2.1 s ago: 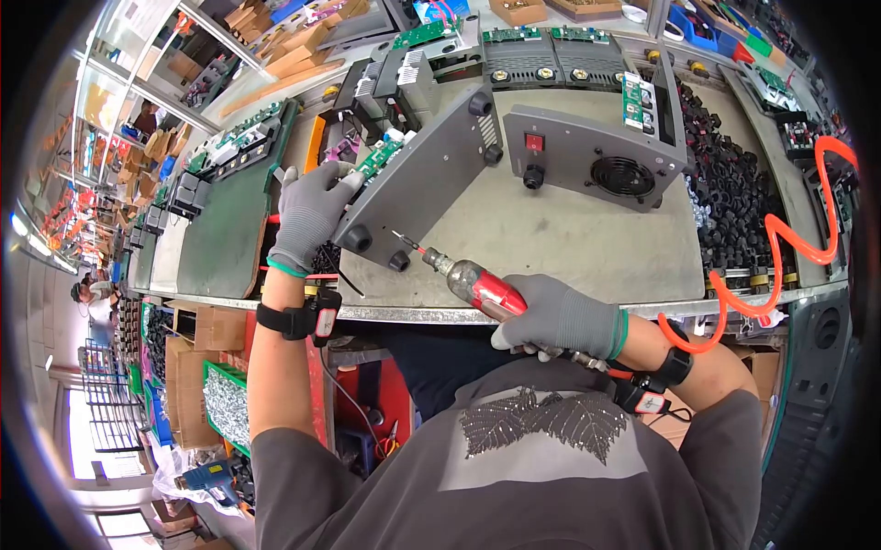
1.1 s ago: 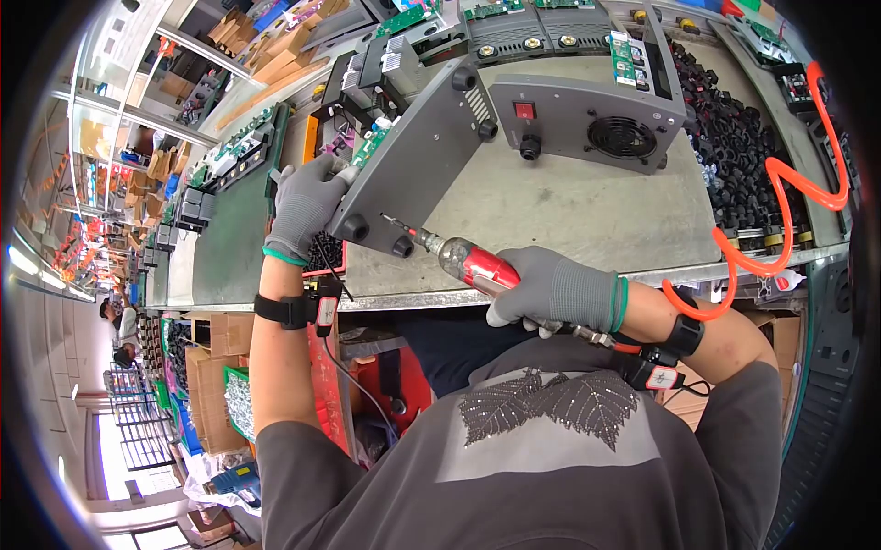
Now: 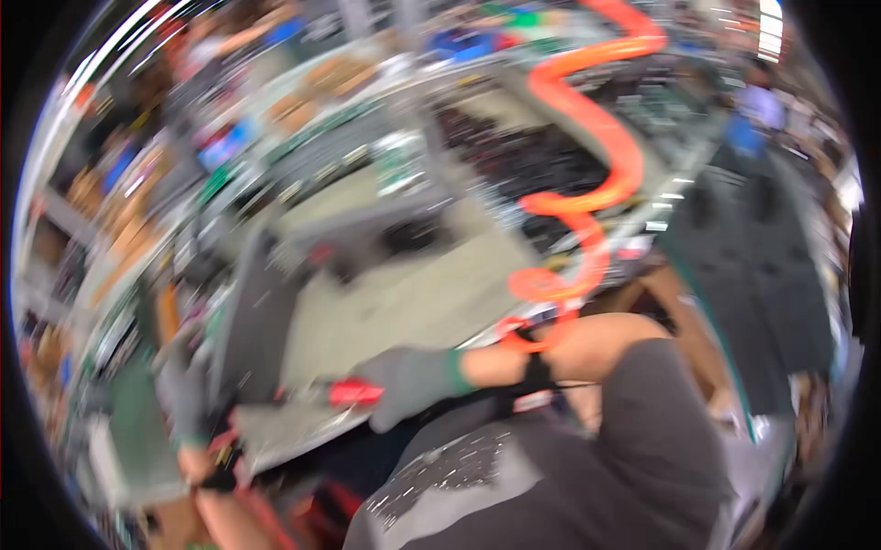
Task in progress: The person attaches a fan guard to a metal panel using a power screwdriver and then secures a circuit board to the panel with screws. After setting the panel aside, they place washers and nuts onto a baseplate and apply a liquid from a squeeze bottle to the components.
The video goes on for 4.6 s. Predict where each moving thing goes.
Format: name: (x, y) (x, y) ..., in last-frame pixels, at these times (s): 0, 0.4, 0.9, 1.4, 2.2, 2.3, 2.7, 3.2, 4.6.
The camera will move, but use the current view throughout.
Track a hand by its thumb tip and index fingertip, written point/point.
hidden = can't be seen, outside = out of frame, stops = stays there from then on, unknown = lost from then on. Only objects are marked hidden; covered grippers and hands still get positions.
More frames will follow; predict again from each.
red pneumatic screwdriver: (350, 393) (400, 338) (398, 336) (399, 335) (399, 335) (399, 335) (400, 335) (399, 335) hidden
right hand: (389, 425)/(372, 395) (447, 349)/(423, 327) stops

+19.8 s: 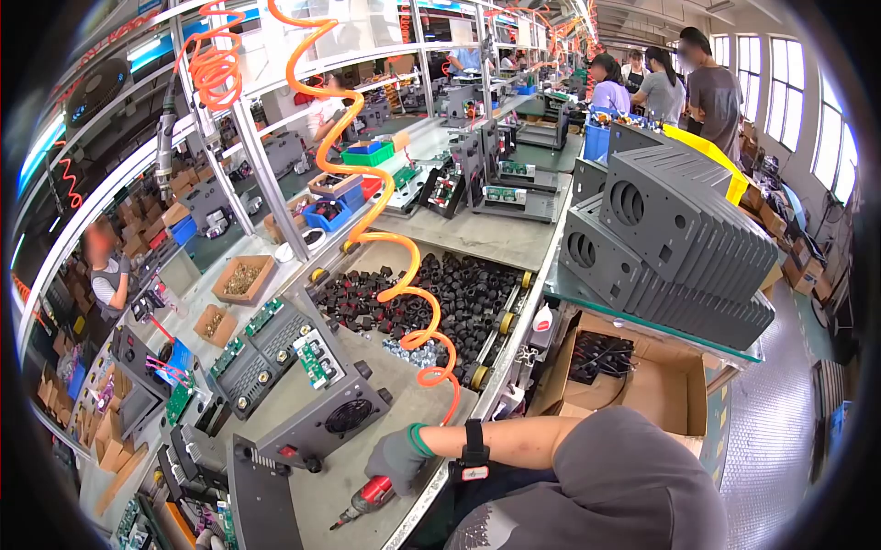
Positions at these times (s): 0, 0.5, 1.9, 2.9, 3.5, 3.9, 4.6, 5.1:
gray metal chassis with circuit board: (262, 498) (262, 498) (262, 498) (254, 514) (270, 496) (274, 495) (277, 479) (277, 479)
gray metal chassis with fan guard and red switch: (326, 408) (326, 408) (326, 408) (381, 462) (354, 461) (353, 461) (361, 431) (361, 431)
left hand: (215, 543)/(210, 534) (213, 540)/(213, 535) (212, 540)/(209, 533) (250, 546)/(232, 538) (259, 535)/(237, 521) (273, 535)/(254, 534) outside/(147, 546) (211, 539)/(210, 541)

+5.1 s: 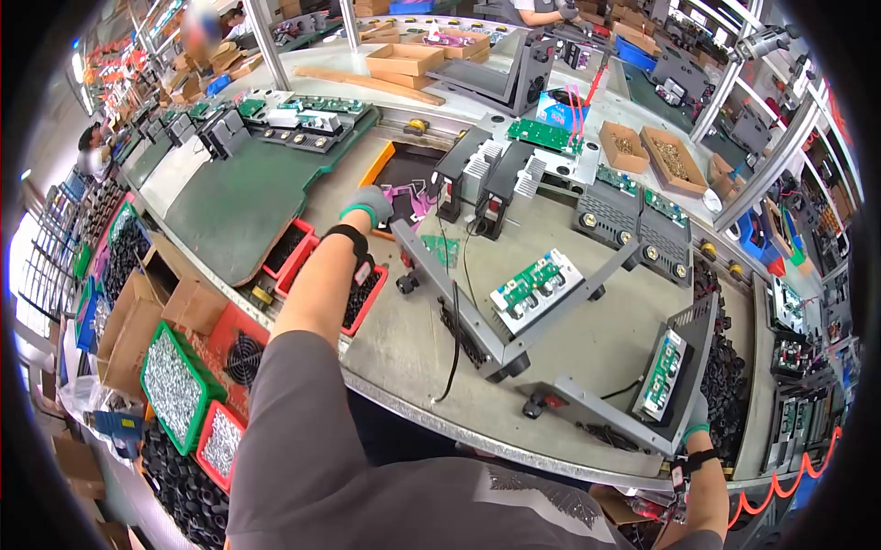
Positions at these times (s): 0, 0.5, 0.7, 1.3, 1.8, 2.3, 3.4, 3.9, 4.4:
purple-sleeved connector strip: hidden hidden hidden (534, 97) (625, 234) (633, 237) stops
purple-sleeved connector strip: hidden hidden hidden (515, 84) (627, 217) (695, 254) (693, 248) (686, 250) (685, 250)
left hand: (383, 209)/(378, 207) (383, 188)/(381, 187) (389, 188)/(381, 188) (503, 106)/(499, 98) (615, 221)/(611, 209) (687, 242)/(688, 236) (694, 250)/(693, 241) stops
right hand: (677, 394)/(677, 394) (693, 382)/(694, 379) (710, 362)/(710, 360) (663, 303)/(664, 293) (703, 284)/(698, 273) (716, 266)/(715, 260) (684, 272)/(684, 272) (687, 282)/(685, 280) (676, 277)/(683, 280)

